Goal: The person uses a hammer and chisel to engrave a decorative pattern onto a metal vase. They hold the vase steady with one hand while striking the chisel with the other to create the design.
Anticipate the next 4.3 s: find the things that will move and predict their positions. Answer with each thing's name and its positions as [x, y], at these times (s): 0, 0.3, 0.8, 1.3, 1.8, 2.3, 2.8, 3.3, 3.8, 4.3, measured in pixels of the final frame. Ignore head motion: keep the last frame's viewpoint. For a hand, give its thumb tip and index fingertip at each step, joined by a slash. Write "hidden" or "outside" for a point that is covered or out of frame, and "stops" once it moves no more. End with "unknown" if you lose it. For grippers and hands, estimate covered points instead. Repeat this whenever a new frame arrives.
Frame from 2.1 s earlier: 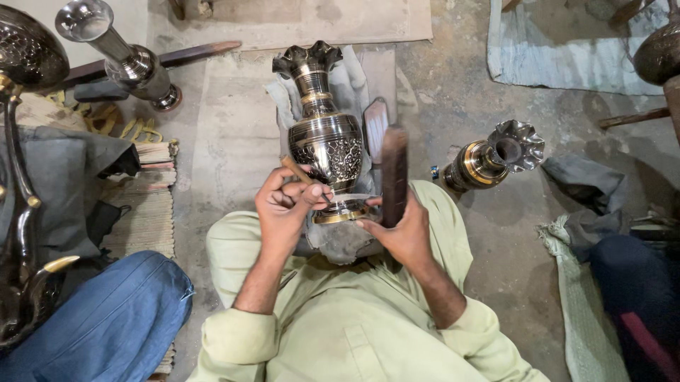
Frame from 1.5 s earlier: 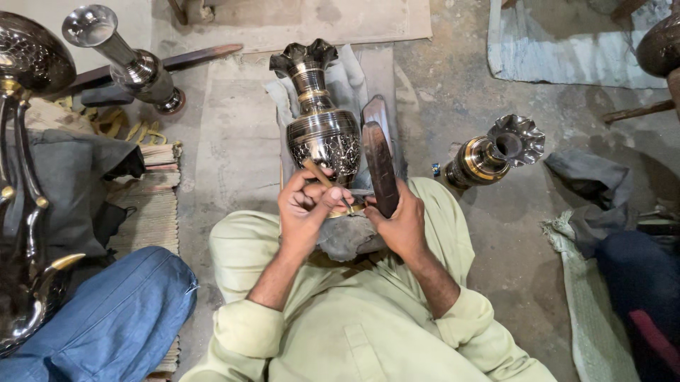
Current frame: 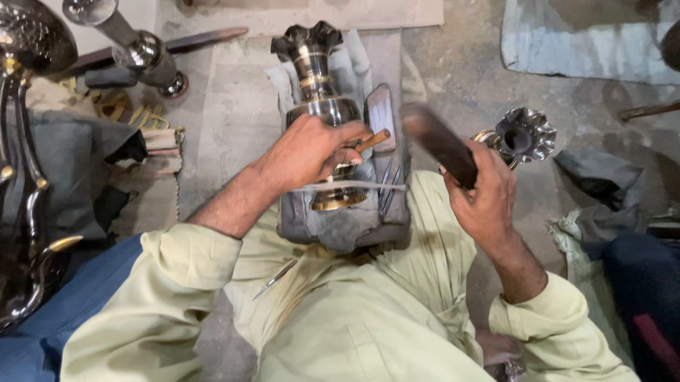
small chisel with orange-brown handle: [364, 145] [368, 146] [369, 144] [372, 145] [373, 151] [375, 155] [376, 156] [378, 157] [359, 127] [375, 154]
dark flat wooden mallet stick: [452, 155] [465, 147] [445, 155] [451, 155] [483, 162] [481, 174] [455, 187] [447, 179] [421, 196] [451, 186]
left hand: [356, 158]/[367, 137] [358, 156]/[367, 136] [357, 153]/[366, 135] [356, 157]/[370, 136] [357, 159]/[377, 136] [363, 167]/[375, 146] [357, 168]/[377, 148] [363, 172]/[381, 154] [354, 147]/[361, 116] [367, 170]/[376, 145]
right hand: [448, 170]/[461, 142] [447, 166]/[465, 149] [451, 175]/[458, 140] [450, 170]/[463, 150] [455, 172]/[474, 151] [451, 182]/[466, 164] [442, 192]/[455, 173] [444, 201]/[458, 183] [408, 229]/[412, 208] [432, 206]/[459, 183]

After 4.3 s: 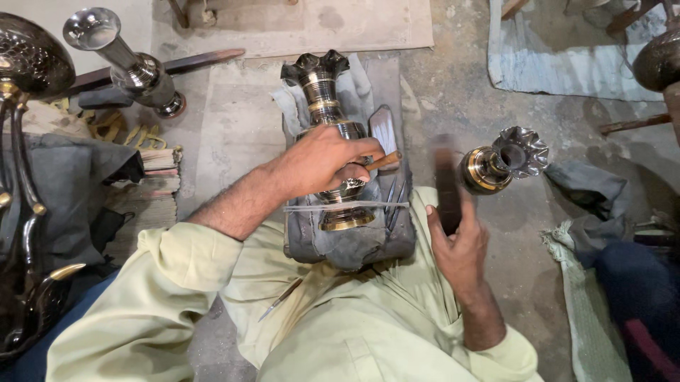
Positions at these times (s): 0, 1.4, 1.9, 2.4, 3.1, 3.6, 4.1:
dark flat wooden mallet stick: [447, 192] [442, 185] [424, 191] [440, 181] [450, 195] [471, 195] [440, 194]
right hand: [430, 212]/[455, 189] [446, 203]/[455, 170] [415, 221]/[421, 202] [424, 203]/[439, 188] [436, 209]/[457, 188] [444, 207]/[460, 190] [440, 219]/[451, 196]

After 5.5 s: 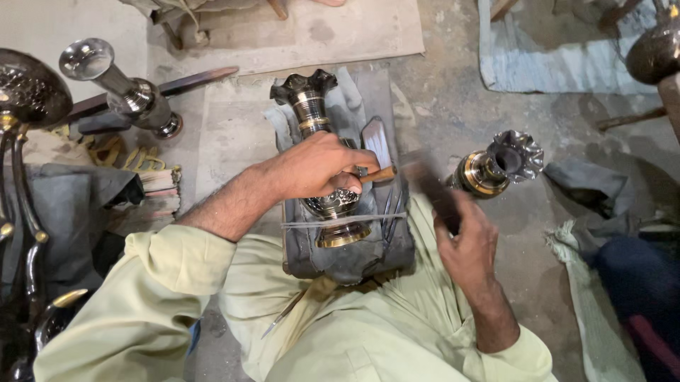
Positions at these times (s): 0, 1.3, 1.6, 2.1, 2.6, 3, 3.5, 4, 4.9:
small chisel with orange-brown handle: [373, 176] [369, 166] [370, 164] [371, 167] [370, 167] [374, 175] [377, 168] [376, 179] [363, 160]
dark flat wooden mallet stick: [438, 198] [438, 177] [453, 169] [463, 177] [438, 181] [486, 185] [441, 187] [449, 193] [417, 191]
left hand: [362, 190]/[374, 169] [361, 181]/[368, 160] [360, 179]/[367, 160] [359, 183]/[369, 163] [357, 186]/[370, 167] [362, 189]/[375, 169] [363, 186]/[381, 165] [362, 192]/[380, 173] [357, 179]/[367, 152]
right hand: [438, 214]/[447, 190] [442, 190]/[450, 161] [437, 186]/[453, 169] [442, 188]/[458, 171] [443, 198]/[451, 178] [449, 194]/[465, 181] [441, 212]/[453, 187] [442, 209]/[458, 190] [411, 220]/[415, 202]

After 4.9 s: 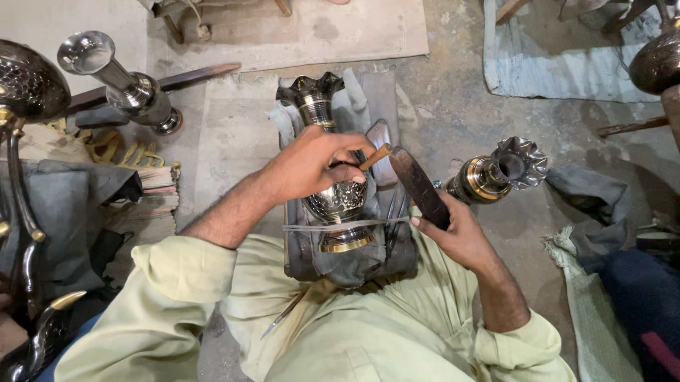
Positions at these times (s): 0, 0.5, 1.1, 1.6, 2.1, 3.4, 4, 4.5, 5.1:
small chisel with orange-brown handle: [371, 160] [369, 160] [371, 161] [373, 164] [370, 163] [369, 164] [353, 150] stops
dark flat wooden mallet stick: [422, 192] [449, 155] [488, 144] [496, 139] [444, 169] [460, 154] [440, 166] [441, 129] [465, 129]
left hand: [364, 179]/[375, 152] [363, 176]/[371, 152] [365, 175]/[374, 151] [366, 180]/[374, 155] [363, 181]/[372, 159] [356, 177]/[369, 155] [352, 171]/[354, 143] [354, 166]/[351, 139] [351, 168]/[356, 144]
right hand: [415, 221]/[419, 203] [440, 173]/[455, 156] [457, 160]/[471, 150] [456, 162]/[473, 151] [451, 190]/[455, 166] [454, 169]/[467, 149] [432, 183]/[426, 169] [451, 149]/[448, 120] [450, 142]/[467, 125]

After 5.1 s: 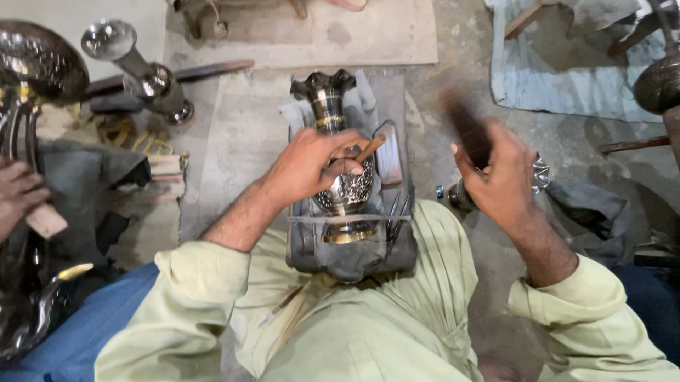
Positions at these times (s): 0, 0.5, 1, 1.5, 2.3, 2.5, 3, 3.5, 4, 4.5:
small chisel with orange-brown handle: [365, 153] [369, 156] [372, 159] [369, 166] [374, 162] [374, 164] [369, 164] [351, 149] stops
dark flat wooden mallet stick: [472, 136] [456, 152] [459, 155] [469, 156] [466, 167] [491, 162] [456, 169] [435, 165] [453, 113] [460, 119]
left hand: [359, 168]/[366, 145] [359, 171]/[369, 150] [362, 173]/[372, 153] [363, 174]/[374, 154] [352, 171]/[374, 157] [361, 179]/[375, 157] [352, 175]/[372, 156] [346, 169]/[352, 139] [346, 163]/[347, 136] [342, 163]/[348, 136]
right hand: [457, 148]/[474, 132] [466, 165]/[466, 141] [460, 170]/[468, 153] [457, 165]/[473, 150] [471, 176]/[469, 160] [467, 164]/[483, 156] [461, 189]/[463, 161] [432, 188]/[447, 173] [455, 128]/[458, 107] [467, 128]/[461, 107]

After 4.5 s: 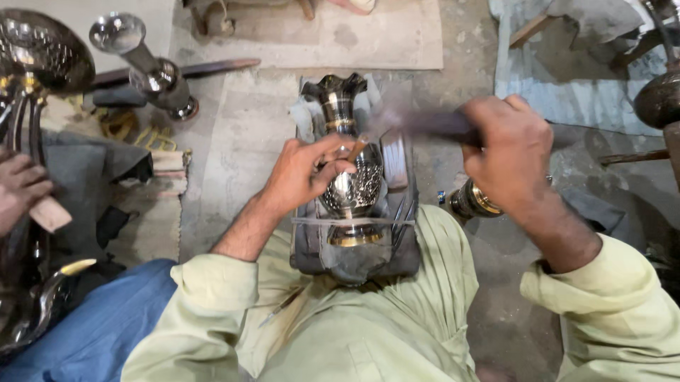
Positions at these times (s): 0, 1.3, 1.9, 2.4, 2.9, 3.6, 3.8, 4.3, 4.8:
small chisel with orange-brown handle: [354, 153] [334, 149] [346, 138] [330, 149] [324, 154] [322, 156] [324, 148] [329, 146] [330, 151]
dark flat wooden mallet stick: [463, 127] [434, 238] [435, 205] [421, 138] [443, 107] [453, 91] [427, 86] [456, 91] [449, 90]
left hand: [347, 168]/[354, 141] [347, 164]/[335, 141] [353, 158]/[345, 130] [341, 161]/[323, 142] [344, 161]/[323, 152] [342, 163]/[322, 147] [339, 162]/[321, 142] [342, 161]/[323, 149] [345, 162]/[325, 149]
right hand: [470, 137]/[465, 116] [421, 241]/[413, 230] [422, 217]/[415, 199] [417, 153]/[418, 129] [431, 112]/[413, 86] [432, 105]/[421, 78] [427, 101]/[418, 77] [441, 104]/[421, 79] [437, 101]/[422, 75]

